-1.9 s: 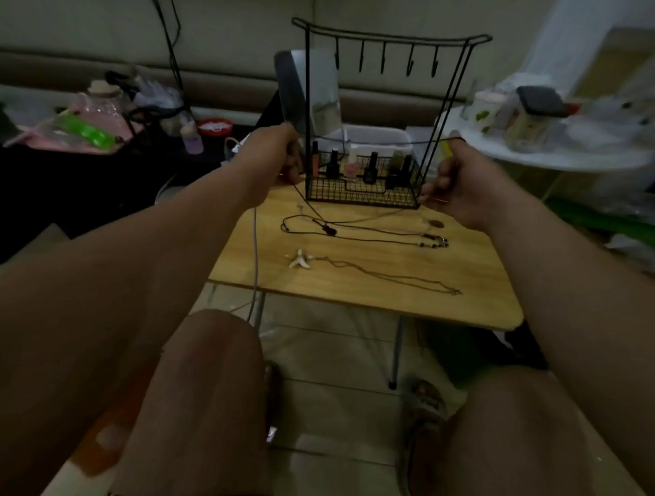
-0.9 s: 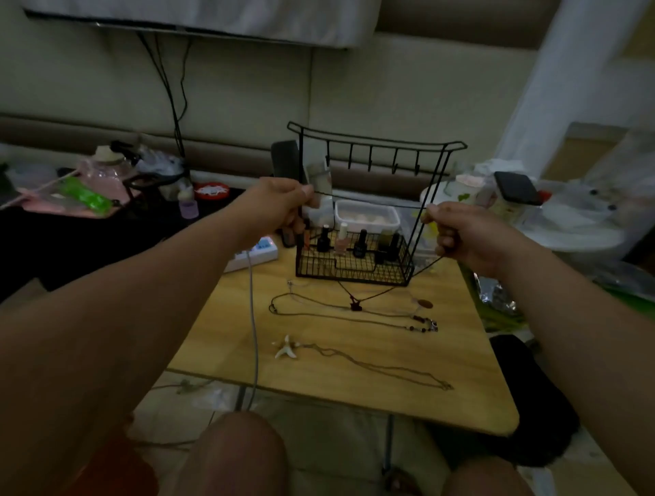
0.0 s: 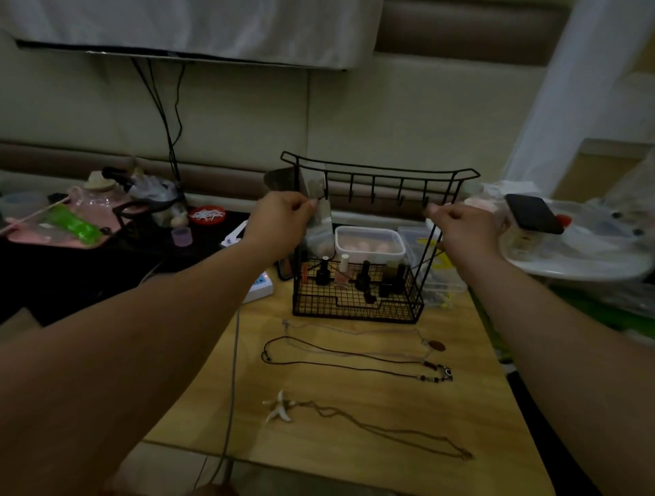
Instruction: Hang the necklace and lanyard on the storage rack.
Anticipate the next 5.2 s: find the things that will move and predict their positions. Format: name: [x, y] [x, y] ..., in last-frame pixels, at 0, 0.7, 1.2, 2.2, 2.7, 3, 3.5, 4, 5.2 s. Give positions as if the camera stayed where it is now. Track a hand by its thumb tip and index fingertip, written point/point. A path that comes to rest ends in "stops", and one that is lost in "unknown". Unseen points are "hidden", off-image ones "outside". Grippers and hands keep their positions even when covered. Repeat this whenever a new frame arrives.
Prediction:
white starfish pendant necklace: [363, 424] [363, 424] [363, 424] [409, 427] [346, 386] [371, 321] [388, 362] [380, 277] [365, 258]
left hand: [314, 200]/[315, 215] [314, 248]/[316, 260] [319, 270]/[317, 266] [405, 414]/[403, 420] [381, 292]/[385, 304] [349, 255]/[347, 271] [358, 266]/[359, 284] [325, 212]/[326, 218] [318, 223]/[318, 225]
right hand: [429, 204]/[426, 213] [411, 249]/[408, 269] [424, 280]/[420, 289] [416, 409]/[423, 418] [407, 330]/[402, 342] [424, 261]/[418, 268] [420, 283]/[419, 288] [440, 224]/[437, 236] [420, 229]/[414, 234]

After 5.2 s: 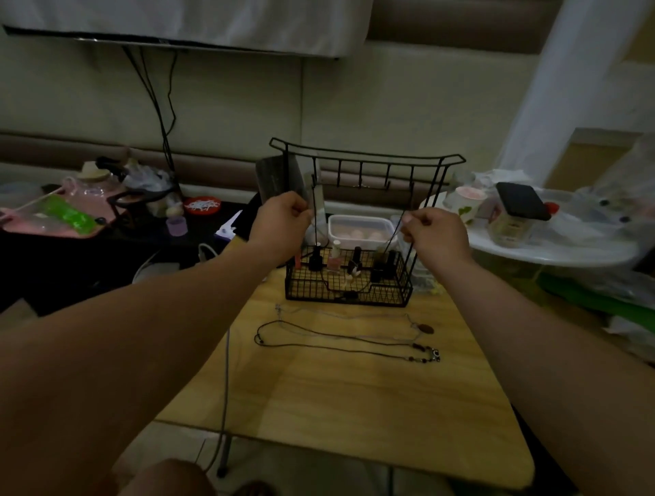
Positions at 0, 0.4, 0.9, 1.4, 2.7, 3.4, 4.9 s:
black cord necklace with beads and metal pendant: [348, 344] [348, 344] [348, 344] [353, 358] [397, 312] [361, 219] [353, 244]
left hand: [308, 209]/[308, 211] [316, 218]/[315, 214] [334, 306]/[333, 307] [339, 346]/[336, 345] [347, 211]/[346, 223] [295, 165]/[298, 177] [307, 210]/[315, 222]
right hand: [408, 214]/[403, 219] [403, 222]/[398, 221] [391, 303]/[387, 304] [358, 358]/[357, 347] [436, 195]/[425, 211] [437, 168]/[433, 180] [400, 226]/[390, 231]

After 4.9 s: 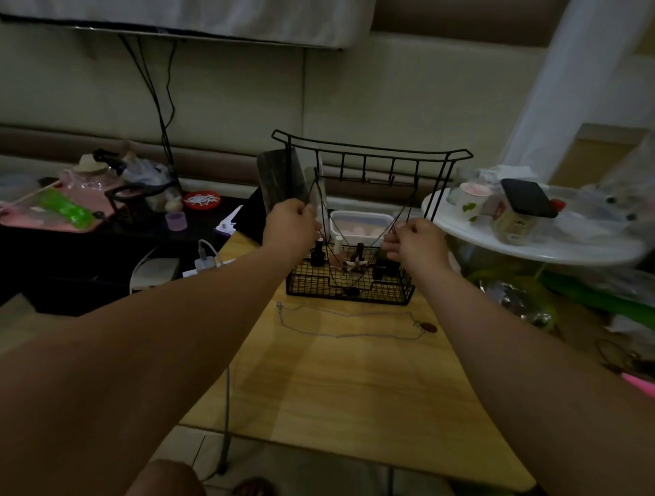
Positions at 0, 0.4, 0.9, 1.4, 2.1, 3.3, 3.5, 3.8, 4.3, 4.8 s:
silver chain with brown oval pendant: [354, 323] [354, 323] [354, 323] [347, 330] [368, 308] [351, 233] [355, 237] [358, 240] [359, 241] [357, 246]
left hand: [309, 206]/[317, 218] [317, 231]/[320, 241] [326, 332]/[320, 323] [340, 306]/[340, 309] [372, 198]/[367, 209] [304, 158]/[302, 164] [305, 159]/[303, 164] [307, 159]/[307, 168] [308, 172]/[311, 180] [312, 202]/[317, 209]
right hand: [404, 222]/[394, 227] [394, 243]/[389, 248] [373, 319]/[368, 317] [348, 317]/[342, 325] [397, 215]/[392, 231] [437, 173]/[422, 187] [439, 170]/[427, 188] [438, 174]/[429, 187] [431, 184]/[420, 195] [418, 208]/[405, 217]

